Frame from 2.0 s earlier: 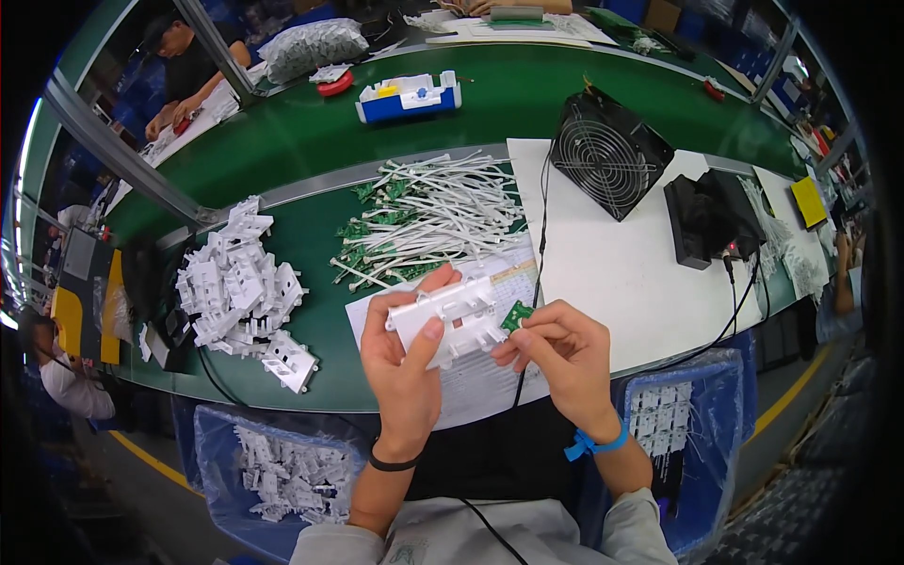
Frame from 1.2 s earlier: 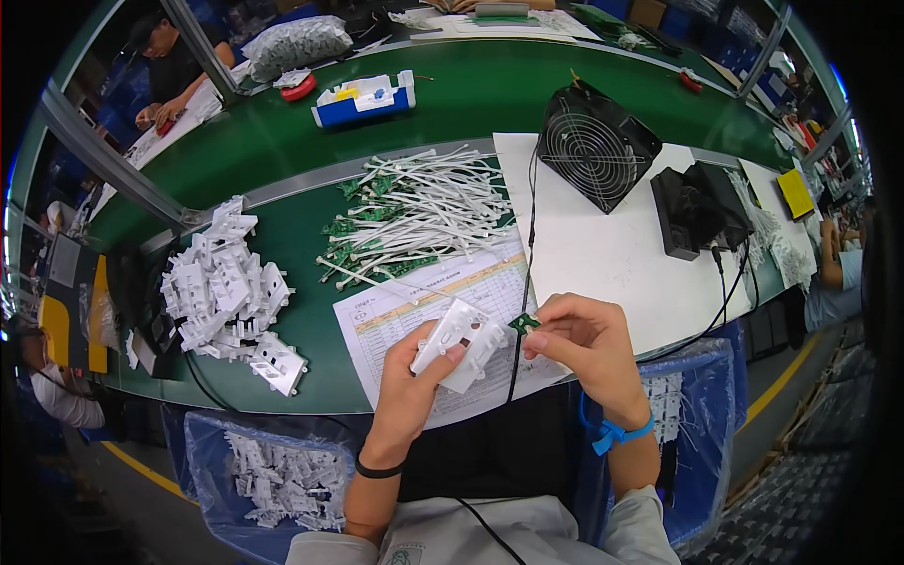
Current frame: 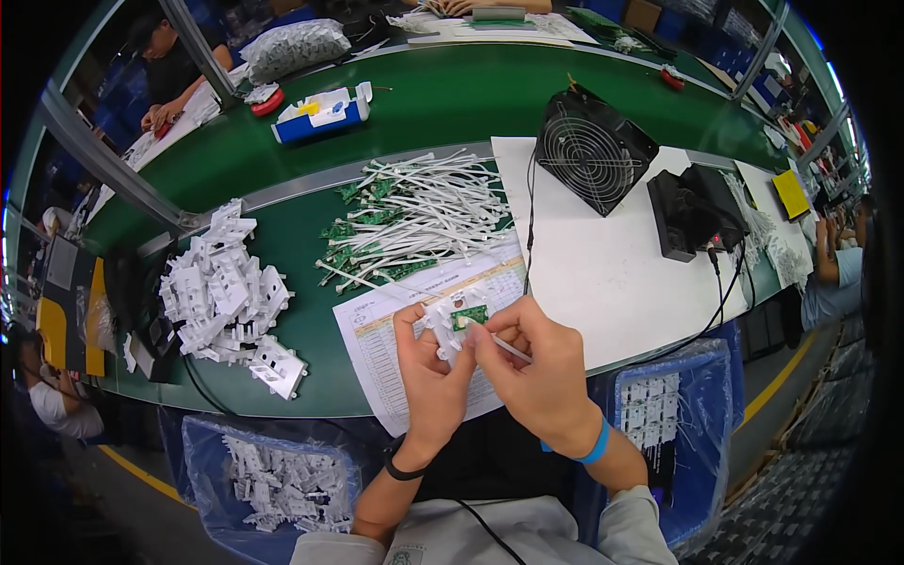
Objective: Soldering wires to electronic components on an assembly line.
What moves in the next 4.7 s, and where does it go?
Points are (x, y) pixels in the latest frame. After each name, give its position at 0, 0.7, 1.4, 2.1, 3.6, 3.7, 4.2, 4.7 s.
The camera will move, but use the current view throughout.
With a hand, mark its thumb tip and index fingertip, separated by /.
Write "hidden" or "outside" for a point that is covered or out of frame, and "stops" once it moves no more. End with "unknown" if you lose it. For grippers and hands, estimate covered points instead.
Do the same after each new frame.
white plastic housing: (451, 321) (449, 335) (494, 301) (579, 285) (587, 286) stops
green circuit board with white wire: (469, 318) (469, 309) (478, 284) (597, 283) (591, 275) stops
left hand: (474, 336)/(431, 301) (481, 346)/(445, 298) (474, 286)/(469, 273) (599, 278)/(589, 250) (582, 278)/(585, 254) stops
right hand: (472, 331)/(492, 333) (471, 328)/(486, 327) (487, 360)/(483, 319) (609, 287)/(599, 289) (698, 201)/(697, 203) (696, 201)/(695, 204) (700, 200)/(699, 204) (705, 198)/(702, 199)

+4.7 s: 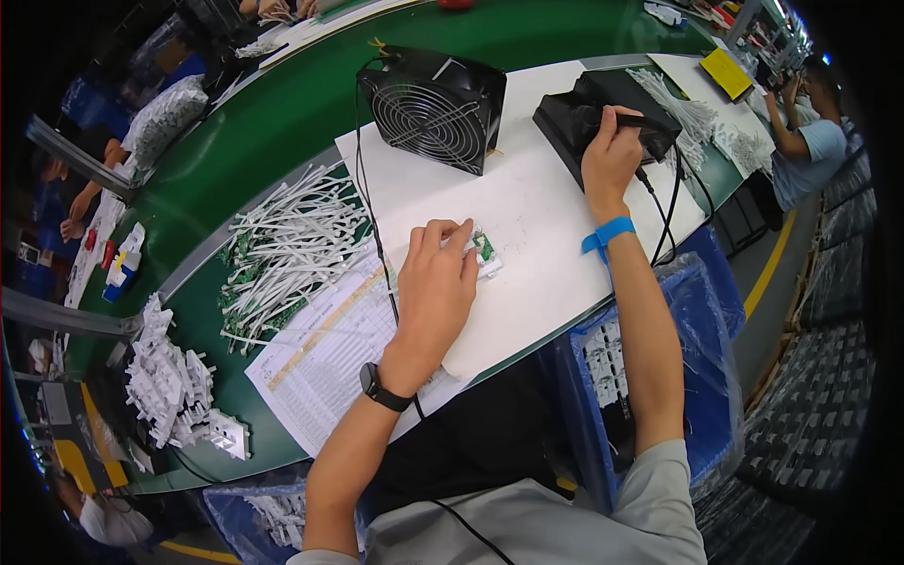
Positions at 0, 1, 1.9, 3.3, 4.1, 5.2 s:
white plastic housing: (483, 258) (483, 258) (459, 263) (460, 266) (456, 260) (480, 244)
green circuit board with white wire: (483, 246) (483, 246) (473, 257) (476, 260) (473, 254) (487, 225)
black soldering iron: (626, 121) (592, 94) (582, 189) (555, 222) (566, 226) (621, 193)
left hand: (469, 252)/(465, 224) (470, 254)/(466, 223) (447, 284)/(457, 253) (448, 290)/(466, 256) (450, 295)/(466, 249) (490, 275)/(475, 235)
right hand: (607, 107)/(607, 109) (570, 81)/(569, 85) (590, 190)/(591, 186) (560, 204)/(566, 215) (561, 214)/(572, 225) (646, 184)/(636, 194)

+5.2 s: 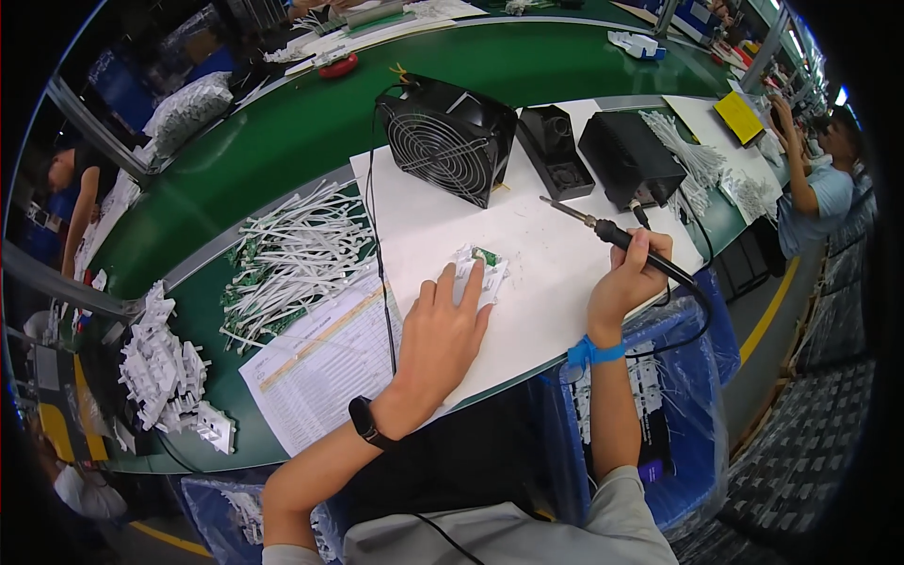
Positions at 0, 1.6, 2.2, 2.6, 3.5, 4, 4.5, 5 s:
black soldering iron: (617, 236) (542, 275) (544, 276) (555, 273) (568, 265) (568, 263) (575, 269) (622, 177)
left hand: (485, 307)/(474, 266) (502, 311)/(487, 283) (504, 313)/(486, 284) (502, 314)/(486, 285) (495, 320)/(485, 285) stops
right hand: (645, 228)/(634, 238) (555, 259)/(564, 272) (564, 258)/(571, 272) (588, 257)/(586, 272) (596, 240)/(593, 256) (601, 237)/(595, 256) (608, 245)/(604, 261) (638, 161)/(635, 169)

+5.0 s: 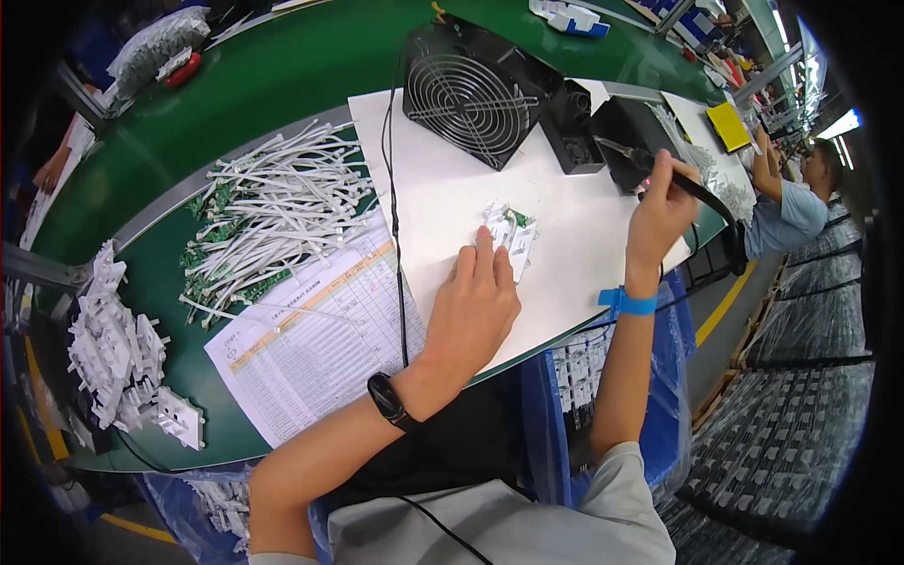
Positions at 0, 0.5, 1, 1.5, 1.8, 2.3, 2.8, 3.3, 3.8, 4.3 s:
white plastic housing: (508, 239) (512, 239) (514, 237) (512, 237) (510, 237) (508, 239) (483, 313) (198, 104) (173, 131) (173, 131)
green circuit board with white wire: (518, 218) (520, 219) (521, 218) (520, 218) (519, 218) (518, 219) (500, 282) (202, 93) (180, 126) (180, 126)
black soldering iron: (653, 165) (638, 153) (620, 114) (623, 121) (615, 120) (624, 130) stops
left hand: (503, 290)/(498, 251) (506, 287)/(498, 249) (500, 288)/(499, 246) (501, 285)/(499, 248) (508, 288)/(503, 250) (505, 288)/(503, 250) (465, 371)/(472, 319) (195, 119)/(172, 99) (136, 244)/(122, 224) (165, 345)/(138, 306)
right hand: (664, 153)/(657, 159) (647, 137)/(641, 149) (606, 101)/(599, 105) (603, 109)/(600, 112) (593, 117)/(597, 125) (599, 168)/(601, 203) (589, 174)/(593, 204) (583, 173)/(590, 205) (521, 233)/(531, 254) (226, 197)/(218, 197)

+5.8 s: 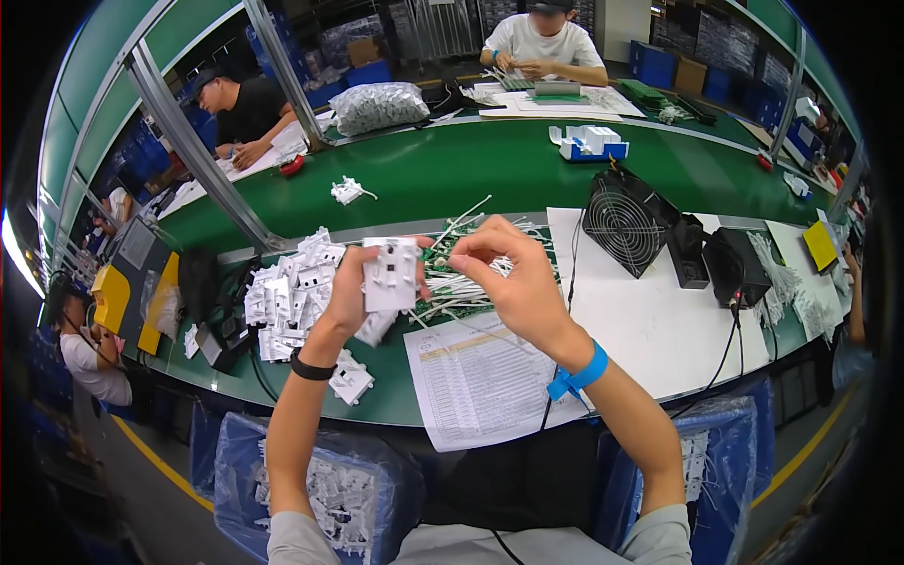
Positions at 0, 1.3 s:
white plastic housing: (390, 274) (509, 281)
green circuit board with white wire: (444, 260) (544, 292)
left hand: (374, 245)/(426, 243) (528, 282)/(516, 282)
right hand: (456, 262)/(454, 256) (555, 301)/(552, 301)

